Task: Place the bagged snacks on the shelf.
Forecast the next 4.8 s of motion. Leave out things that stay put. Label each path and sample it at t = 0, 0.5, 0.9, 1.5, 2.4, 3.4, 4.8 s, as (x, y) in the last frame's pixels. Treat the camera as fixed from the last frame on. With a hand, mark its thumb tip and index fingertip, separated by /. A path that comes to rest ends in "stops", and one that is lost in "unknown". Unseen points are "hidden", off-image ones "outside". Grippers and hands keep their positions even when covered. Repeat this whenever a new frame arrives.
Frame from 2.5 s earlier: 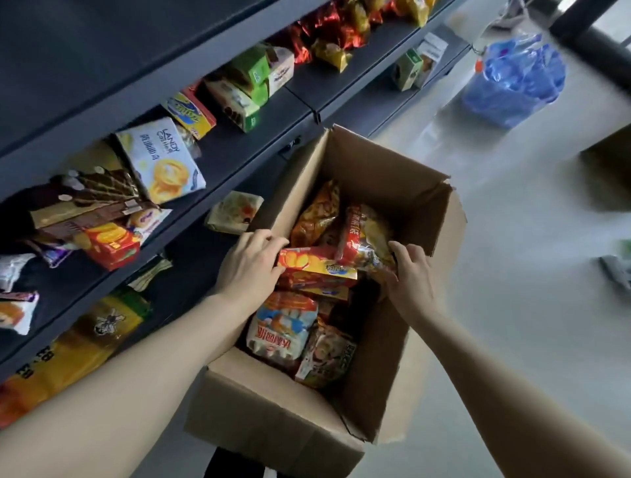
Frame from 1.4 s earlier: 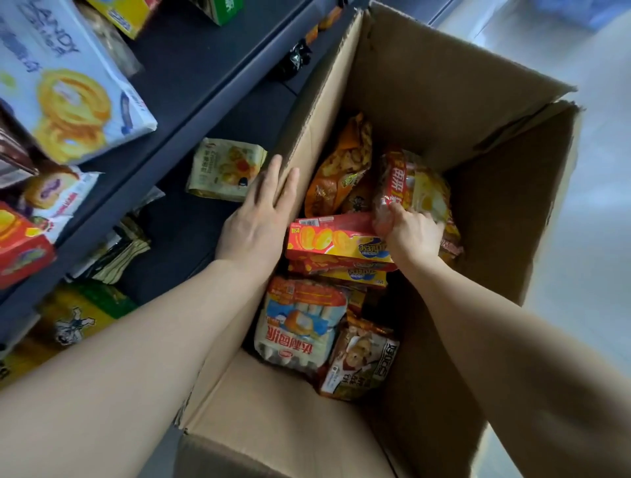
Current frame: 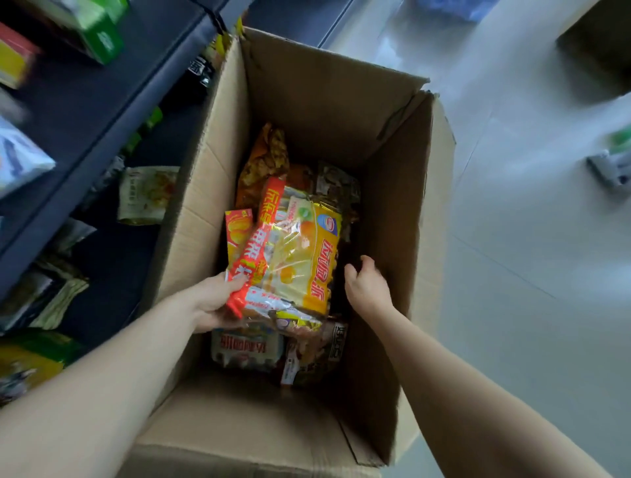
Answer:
left hand: (247, 277)/(251, 279) (253, 273)/(240, 273) (240, 262)/(248, 269) unknown
right hand: (348, 263)/(362, 256) (298, 275)/(309, 275) (374, 273)/(356, 240) unknown

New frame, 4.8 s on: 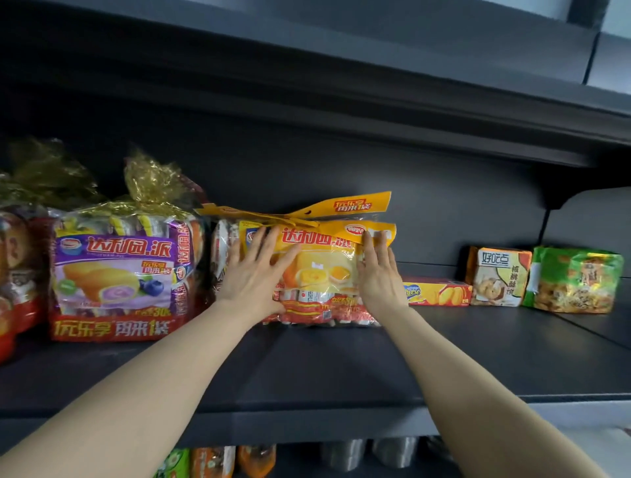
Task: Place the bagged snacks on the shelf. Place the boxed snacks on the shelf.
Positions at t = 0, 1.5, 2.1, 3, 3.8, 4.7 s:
left hand: (289, 307)/(297, 235) outside outside outside outside outside
right hand: (361, 265)/(368, 234) outside outside outside outside outside

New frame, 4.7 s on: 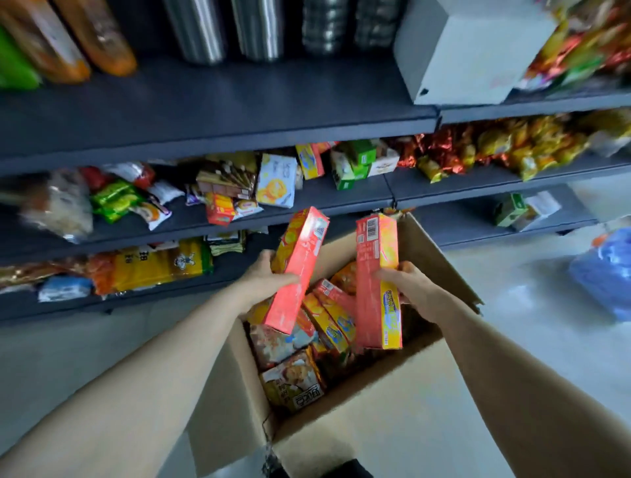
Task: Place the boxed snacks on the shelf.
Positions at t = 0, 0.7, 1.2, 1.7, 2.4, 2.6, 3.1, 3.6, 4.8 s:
red and yellow Zecheese biscuit box: (291, 269) (285, 115) outside outside outside outside outside outside outside
red and yellow Zecheese biscuit box: (378, 282) (467, 121) outside outside outside outside outside outside outside
left hand: (301, 277)/(279, 257) (322, 74)/(248, 58) outside unknown
right hand: (368, 275)/(382, 271) (477, 20)/(454, 78) outside unknown

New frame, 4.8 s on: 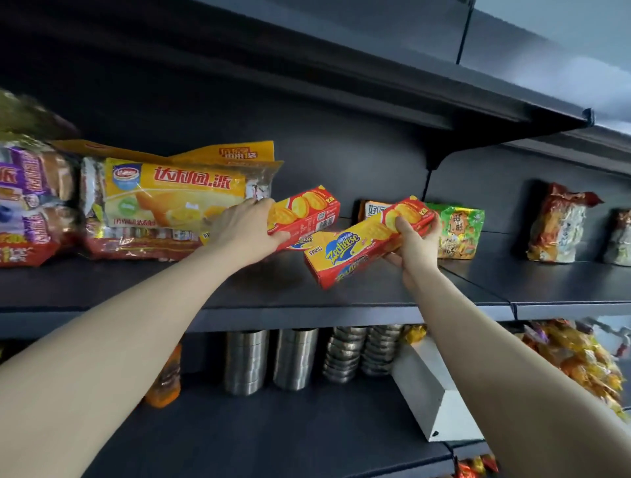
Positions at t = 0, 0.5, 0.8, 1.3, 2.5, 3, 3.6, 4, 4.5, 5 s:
red and yellow Zecheese biscuit box: (276, 222) (271, 235) (291, 238) (341, 261) (336, 253) stops
red and yellow Zecheese biscuit box: (370, 241) (338, 248) (344, 253) (339, 240) stops
left hand: (292, 232)/(273, 205) (285, 236)/(262, 214) (298, 244)/(282, 214) (307, 215)/(299, 220) (296, 247)/(303, 231) (368, 273)/(372, 257) outside outside outside outside
right hand: (398, 219)/(424, 215) (363, 256)/(384, 242) (379, 253)/(371, 225) (370, 268)/(365, 248) (368, 251)/(360, 231) (452, 296)/(444, 275) outside outside outside outside

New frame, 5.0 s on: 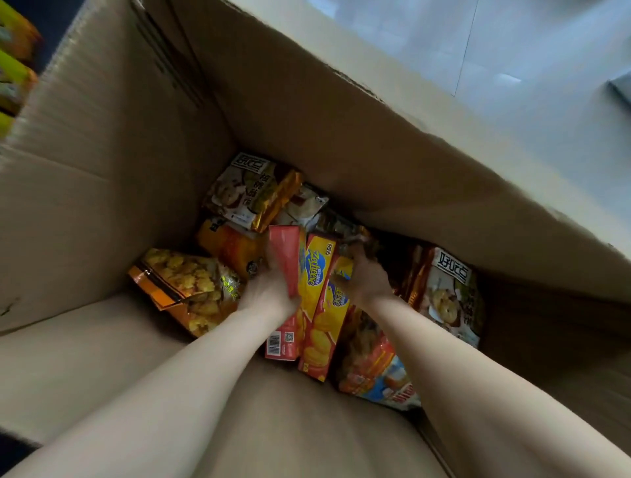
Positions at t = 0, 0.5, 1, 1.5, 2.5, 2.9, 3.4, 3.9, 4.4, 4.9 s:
left hand: (298, 295)/(264, 236) (295, 290)/(269, 253) (307, 285)/(258, 252) unknown
right hand: (332, 274)/(349, 249) (321, 280)/(352, 248) (333, 271)/(353, 234) unknown

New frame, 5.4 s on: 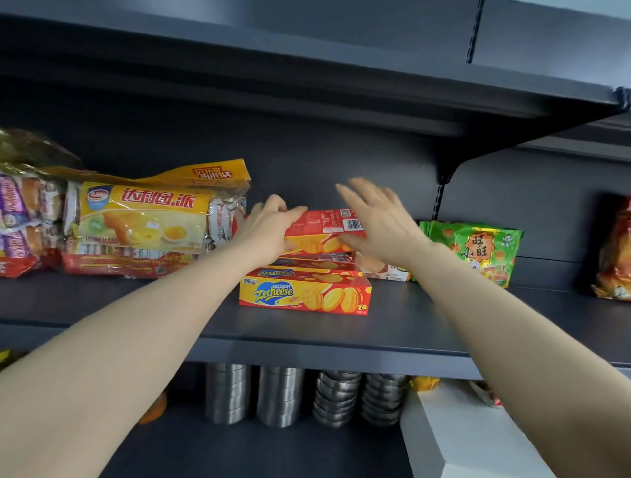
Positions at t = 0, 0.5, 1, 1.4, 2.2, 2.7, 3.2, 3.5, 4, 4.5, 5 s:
red and yellow Zecheese biscuit box: (314, 232) (329, 234) (302, 243) (295, 246) hidden hidden hidden hidden hidden hidden hidden
left hand: (296, 241)/(303, 201) (278, 283)/(272, 262) (267, 291)/(266, 261) (301, 279)/(300, 255) outside outside outside outside outside outside outside
right hand: (343, 236)/(341, 183) (350, 236)/(358, 222) (331, 243)/(328, 226) (364, 277)/(367, 255) outside outside outside outside outside outside outside

